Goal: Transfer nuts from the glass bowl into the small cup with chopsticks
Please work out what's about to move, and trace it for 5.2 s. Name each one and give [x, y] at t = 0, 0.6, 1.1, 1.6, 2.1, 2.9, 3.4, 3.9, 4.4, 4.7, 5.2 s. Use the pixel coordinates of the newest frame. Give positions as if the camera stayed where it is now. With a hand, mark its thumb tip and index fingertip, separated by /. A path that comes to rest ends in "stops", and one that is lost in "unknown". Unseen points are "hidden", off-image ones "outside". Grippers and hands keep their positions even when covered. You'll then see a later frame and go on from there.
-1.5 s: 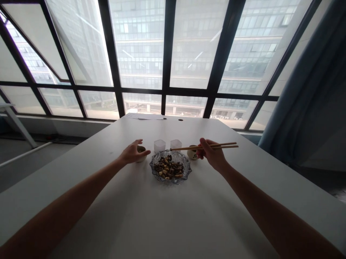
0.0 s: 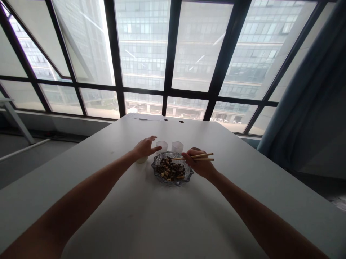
pair of wooden chopsticks: [192, 158] [196, 160] [201, 156] [194, 160] [215, 147] [235, 144] [238, 144] [236, 144] [200, 158] [203, 152] [210, 154]
small nut: hidden hidden hidden hidden [183, 146] [200, 142] hidden hidden hidden hidden hidden
left hand: [162, 148]/[158, 138] [149, 157]/[142, 145] [147, 162]/[143, 148] [148, 153]/[140, 144] [179, 151]/[178, 138] [187, 153]/[183, 137] [195, 164]/[199, 149] [192, 158]/[192, 145] [164, 155]/[170, 152] [152, 152]/[150, 144] [147, 160]/[141, 146]
right hand: [182, 153]/[187, 163] [187, 154]/[188, 162] [200, 148]/[197, 155] [194, 150]/[190, 158] [215, 138]/[209, 146] [231, 134]/[225, 142] [232, 137]/[227, 146] [229, 133]/[222, 146] [190, 153]/[192, 162] [199, 143]/[197, 153] [203, 144]/[199, 153]

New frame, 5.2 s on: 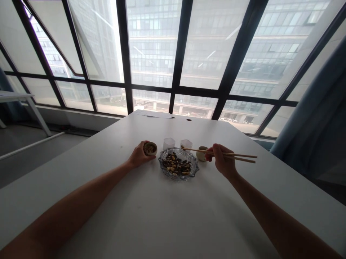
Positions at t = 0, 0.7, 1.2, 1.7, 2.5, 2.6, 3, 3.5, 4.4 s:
pair of wooden chopsticks: [220, 153] [190, 142] [200, 151] [203, 151] [206, 155] [207, 155] [214, 152] [210, 152] [209, 146]
right hand: [213, 142]/[208, 151] [183, 133]/[180, 143] [189, 145]/[190, 155] [192, 144]/[193, 154] [197, 148]/[200, 159] [197, 148]/[199, 158] [210, 143]/[208, 151] [202, 145]/[202, 155] [207, 134]/[202, 145]

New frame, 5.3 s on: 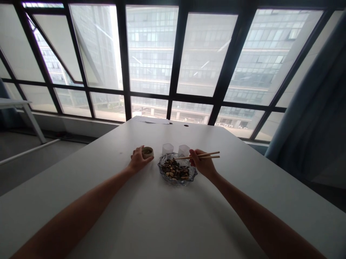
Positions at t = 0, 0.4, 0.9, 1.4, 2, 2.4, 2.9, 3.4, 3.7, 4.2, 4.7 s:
pair of wooden chopsticks: [197, 156] [207, 154] [214, 151] [241, 145] [243, 149] [237, 147] [208, 161] [201, 159] [201, 160] [205, 158] [212, 150]
small nut: hidden [178, 156] [183, 152] [205, 141] [207, 147] hidden hidden hidden hidden hidden hidden
left hand: [152, 156]/[145, 146] [166, 150]/[161, 141] [168, 151]/[170, 138] [196, 158]/[193, 143] [199, 167]/[202, 152] [201, 165]/[200, 146] [163, 155]/[167, 150] [162, 165]/[167, 161] [162, 165]/[167, 161] [162, 164]/[167, 161] [151, 159]/[145, 145]
right hand: [190, 150]/[191, 159] [205, 145]/[202, 153] [213, 142]/[209, 150] [244, 136]/[236, 144] [245, 138]/[239, 147] [237, 137]/[228, 147] [197, 156]/[200, 166] [195, 151]/[194, 162] [193, 153]/[193, 163] [197, 150]/[197, 160] [212, 140]/[207, 149]

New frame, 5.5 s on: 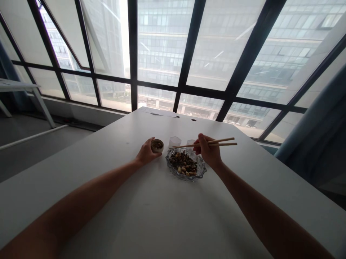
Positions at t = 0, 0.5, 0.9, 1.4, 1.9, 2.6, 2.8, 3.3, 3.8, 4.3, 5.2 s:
pair of wooden chopsticks: [204, 145] [206, 149] [207, 152] [203, 150] [237, 148] [217, 153] [211, 155] [214, 159] [217, 152] [226, 154] [241, 147]
small nut: hidden hidden hidden hidden hidden hidden hidden hidden hidden [190, 150] [204, 138]
left hand: [160, 153]/[155, 138] [160, 152]/[154, 138] [160, 152]/[154, 138] [160, 152]/[154, 139] [161, 152]/[154, 138] [160, 152]/[154, 139] [161, 152]/[154, 139] [161, 152]/[155, 138] [161, 152]/[154, 138] [176, 145]/[172, 132] [191, 145]/[187, 133]

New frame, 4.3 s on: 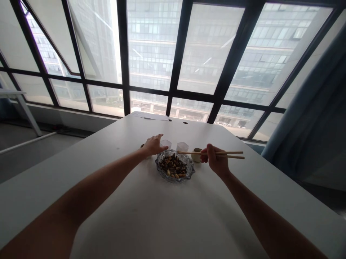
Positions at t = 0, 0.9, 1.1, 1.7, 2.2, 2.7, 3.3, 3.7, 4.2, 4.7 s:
pair of wooden chopsticks: [211, 154] [226, 147] [229, 147] [221, 149] [199, 159] [206, 156] [205, 159] [204, 162] [205, 161] [215, 152]
small nut: [179, 153] [193, 140] [195, 140] hidden hidden hidden hidden hidden hidden hidden
left hand: [167, 148]/[163, 135] [182, 147]/[178, 135] [185, 151]/[185, 137] [185, 151]/[186, 136] [171, 145]/[170, 140] [154, 148]/[153, 143] [154, 150]/[153, 146] [154, 151]/[153, 146] [156, 149]/[155, 143] [168, 148]/[165, 137]
right hand: [207, 144]/[202, 153] [231, 136]/[221, 145] [234, 136]/[222, 145] [218, 139]/[210, 149] [192, 152]/[192, 163] [195, 150]/[202, 162] [192, 154]/[200, 166] [191, 156]/[201, 168] [193, 155]/[201, 167] [208, 143]/[206, 154]

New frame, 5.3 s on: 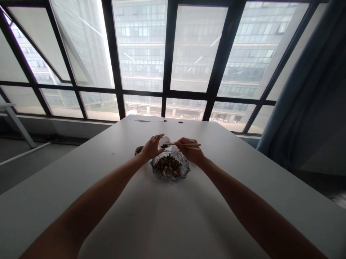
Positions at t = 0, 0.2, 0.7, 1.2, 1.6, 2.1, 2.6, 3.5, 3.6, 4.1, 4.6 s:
pair of wooden chopsticks: [184, 145] [190, 145] [192, 155] [199, 150] [182, 148] [186, 145] [190, 153] [204, 144] [215, 140] [233, 143] [230, 143]
small nut: hidden hidden hidden [171, 157] [150, 148] hidden hidden hidden hidden hidden hidden
small nut: hidden hidden hidden hidden hidden hidden hidden [175, 151] [184, 143] [202, 144] hidden
left hand: [164, 149]/[166, 135] [164, 149]/[164, 137] [159, 148]/[156, 139] [147, 158]/[141, 146] [146, 160]/[142, 147] [146, 160]/[142, 147] [147, 158]/[141, 147] [156, 152]/[150, 140] [168, 152]/[165, 140] [197, 161]/[195, 145] [193, 162]/[195, 149]
right hand: [177, 141]/[179, 147] [184, 138]/[184, 147] [183, 148]/[186, 160] [199, 136]/[198, 147] [179, 137]/[175, 148] [179, 136]/[177, 147] [182, 144]/[184, 155] [204, 131]/[201, 143] [215, 128]/[211, 139] [237, 130]/[233, 141] [231, 131]/[224, 142]

